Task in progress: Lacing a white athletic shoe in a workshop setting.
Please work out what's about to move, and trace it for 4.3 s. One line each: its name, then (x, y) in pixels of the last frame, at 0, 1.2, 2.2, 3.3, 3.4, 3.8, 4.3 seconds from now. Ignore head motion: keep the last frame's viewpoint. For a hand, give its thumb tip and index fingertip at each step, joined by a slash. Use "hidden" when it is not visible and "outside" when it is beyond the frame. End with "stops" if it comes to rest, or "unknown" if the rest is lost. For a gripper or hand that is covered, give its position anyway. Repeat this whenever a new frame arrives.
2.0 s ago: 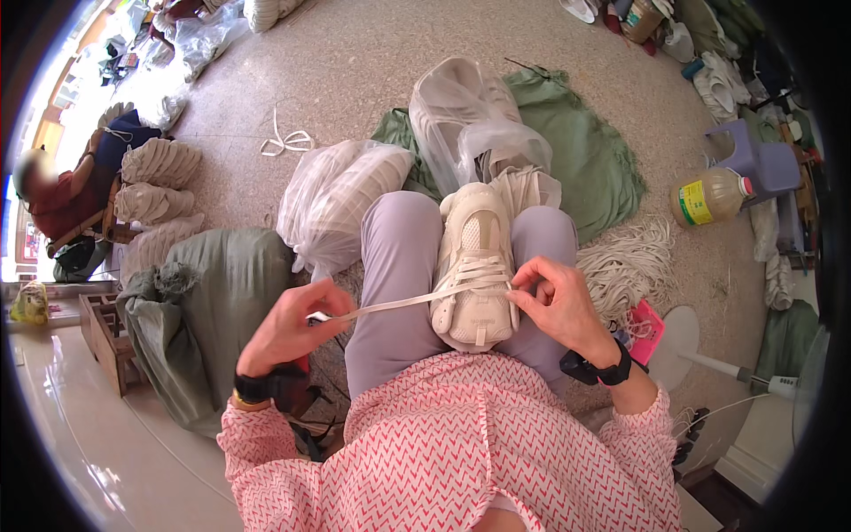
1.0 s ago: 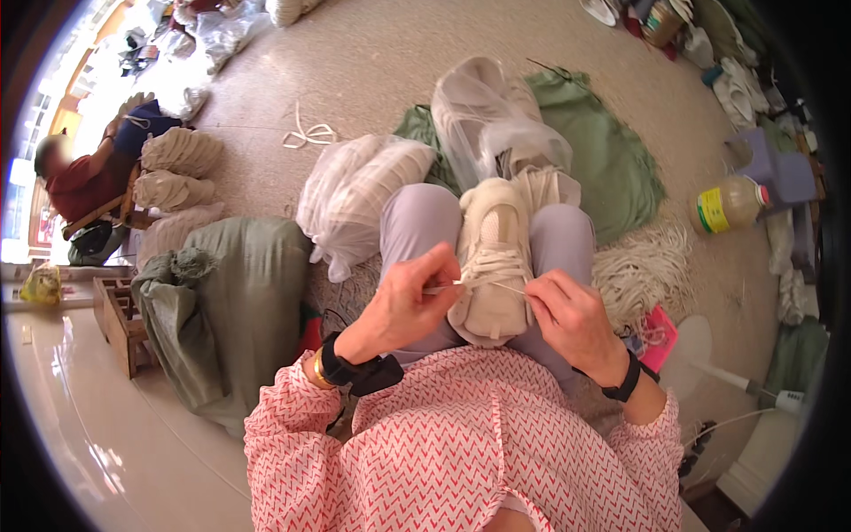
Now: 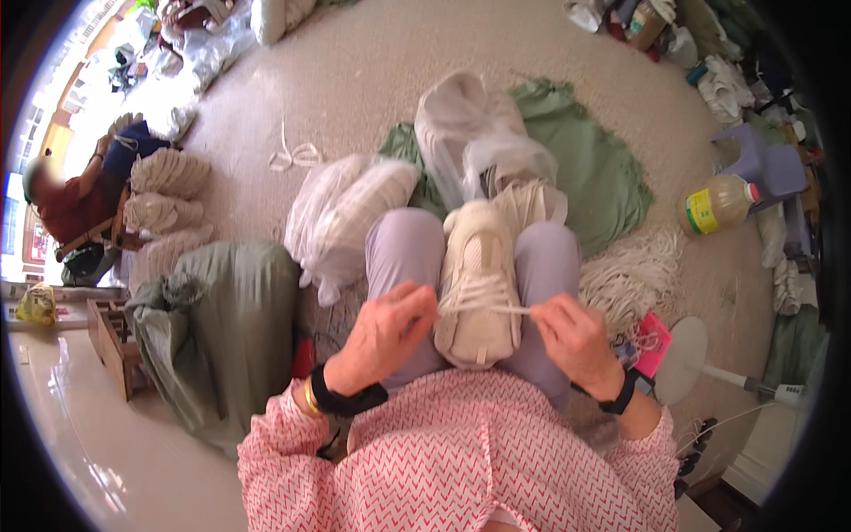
left hand: (432, 315)/(425, 313) (274, 283)/(269, 283) (202, 260)/(199, 261) (190, 257)/(186, 259) stops
right hand: (541, 318)/(539, 313) (631, 294)/(632, 287) (667, 284)/(665, 280) (680, 288)/(678, 284) (680, 288)/(678, 285) (683, 291)/(681, 288) (684, 302)/(682, 298)

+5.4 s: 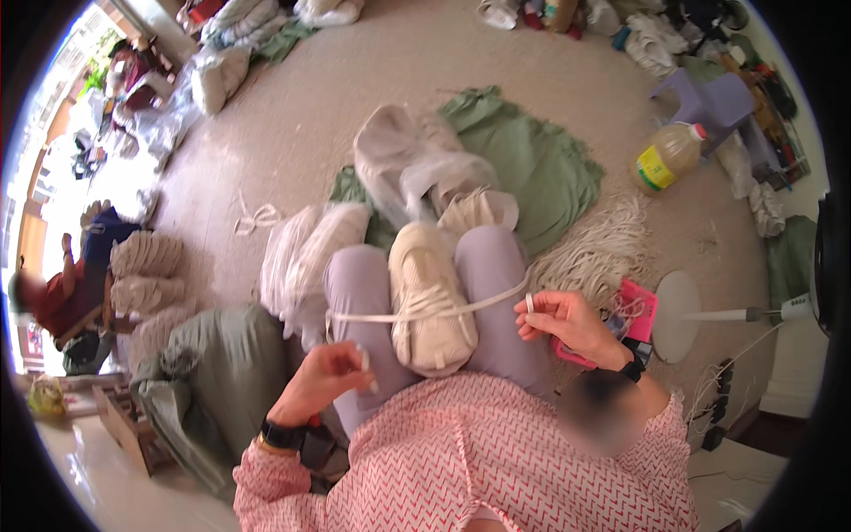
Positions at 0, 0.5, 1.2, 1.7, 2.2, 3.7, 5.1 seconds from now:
left hand: (368, 377)/(362, 373) (380, 347)/(368, 347) (384, 336)/(371, 337) (386, 321)/(374, 323) (391, 319)/(379, 323) (390, 326)/(383, 325) (388, 333)/(384, 327)
right hand: (529, 311)/(520, 314) (475, 303)/(465, 292) (473, 297)/(465, 292) (469, 300)/(465, 296) (469, 299)/(468, 294) (456, 325)/(456, 314) (399, 335)/(396, 321)

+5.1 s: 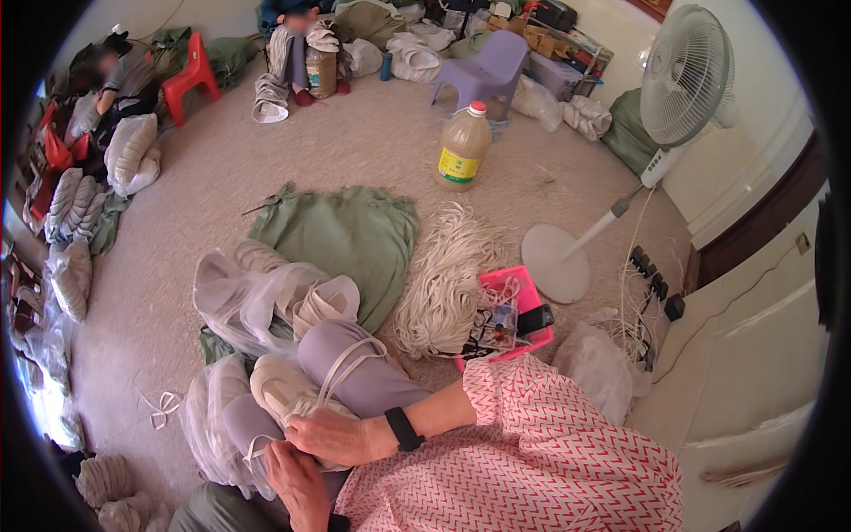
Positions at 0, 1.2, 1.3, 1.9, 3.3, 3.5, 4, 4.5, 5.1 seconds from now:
white shoelace: (316, 402) (301, 418) (304, 416) (319, 420) (325, 420) (320, 421) (315, 426) stops
left hand: (299, 453)/(292, 450) (289, 461)/(287, 458) (287, 452)/(286, 452) (264, 472)/(259, 469) (318, 447)/(303, 447) (319, 448)/(306, 449) (287, 503)/(278, 507) (307, 504)/(298, 505) (302, 498)/(302, 509)
right hand: (311, 449)/(302, 440) (315, 456)/(322, 458) (326, 449)/(332, 451) (426, 333)/(418, 331) (386, 385)/(378, 379) (338, 405)/(327, 395) (342, 412)/(336, 402) (353, 416)/(351, 403) (367, 416)/(373, 409)

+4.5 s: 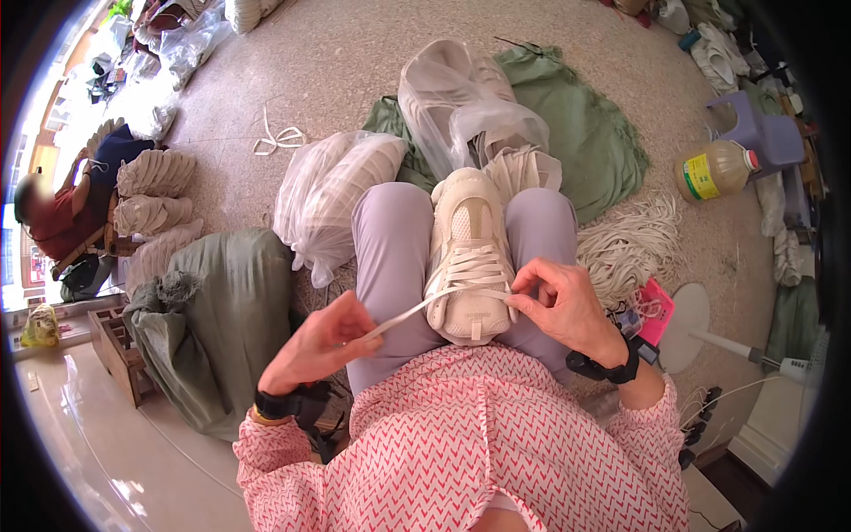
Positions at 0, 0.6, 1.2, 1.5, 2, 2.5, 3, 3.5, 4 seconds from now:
white shoelace: (468, 279) (472, 284) (468, 284) (468, 282) (464, 275) (447, 253) (487, 272) (471, 281) (471, 275)
left hand: (375, 340)/(364, 333) (383, 335)/(369, 344) (394, 329)/(380, 339) (378, 305)/(368, 317) (349, 214)/(343, 216) (495, 308)/(496, 300) (465, 308)/(463, 302) (416, 276)/(406, 267) (384, 255)/(374, 257)
right hand: (512, 300)/(522, 288) (523, 312)/(532, 310) (500, 321)/(502, 316) (507, 330)/(510, 327) (514, 320)/(519, 318) (520, 330)/(520, 316) (512, 319)/(509, 315) (610, 311)/(607, 311) (601, 303)/(597, 300)

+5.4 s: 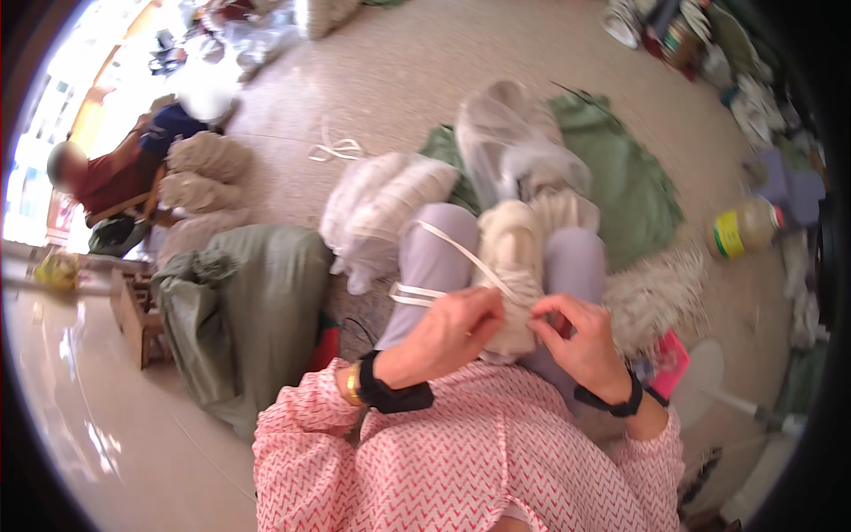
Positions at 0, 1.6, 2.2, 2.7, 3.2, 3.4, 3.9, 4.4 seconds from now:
white shoelace: (508, 290) (516, 290) (518, 281) (513, 281) (511, 279) (515, 285) (518, 288) (529, 296)
left hand: (497, 323)/(494, 317) (494, 310)/(491, 304) (499, 311)/(511, 291) (503, 304)/(500, 298) (499, 301)/(496, 295) (498, 303)/(495, 298) (498, 303)/(494, 298) (494, 301)/(488, 297)

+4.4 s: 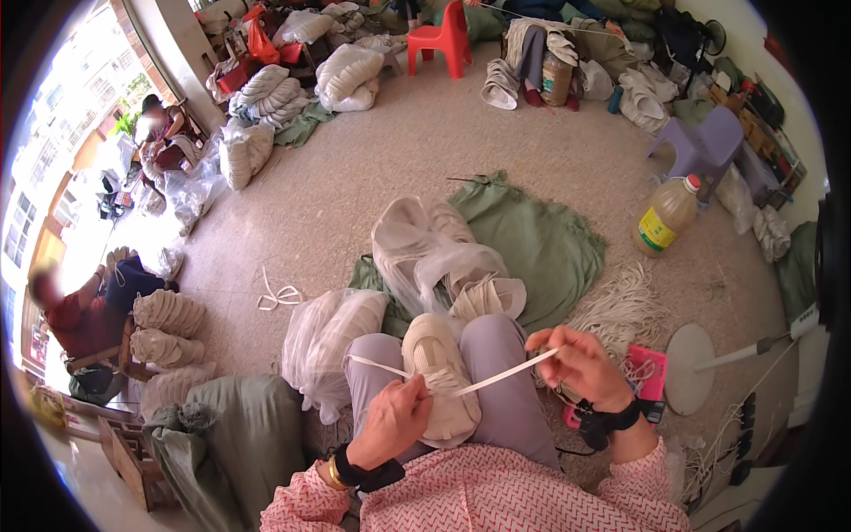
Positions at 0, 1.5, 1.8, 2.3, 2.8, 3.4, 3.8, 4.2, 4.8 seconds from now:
white shoelace: (448, 387) (462, 388) (465, 390) (447, 390) (430, 393) (440, 390) (443, 387) (446, 391) (441, 385)
left hand: (426, 399)/(420, 397) (428, 397)/(419, 378) (425, 395)/(420, 376) (425, 411)/(420, 406) (405, 405)/(400, 390) (405, 397)/(400, 396) (389, 395)/(383, 395) (413, 401)/(409, 399) (440, 408)/(432, 403)
right hand: (559, 348)/(553, 358) (676, 316)/(669, 316) (673, 316)/(669, 316) (528, 364)/(525, 354) (446, 390)/(440, 385) (550, 356)/(563, 375) (549, 354)/(549, 372) (581, 330)/(593, 354) (456, 405)/(454, 395)

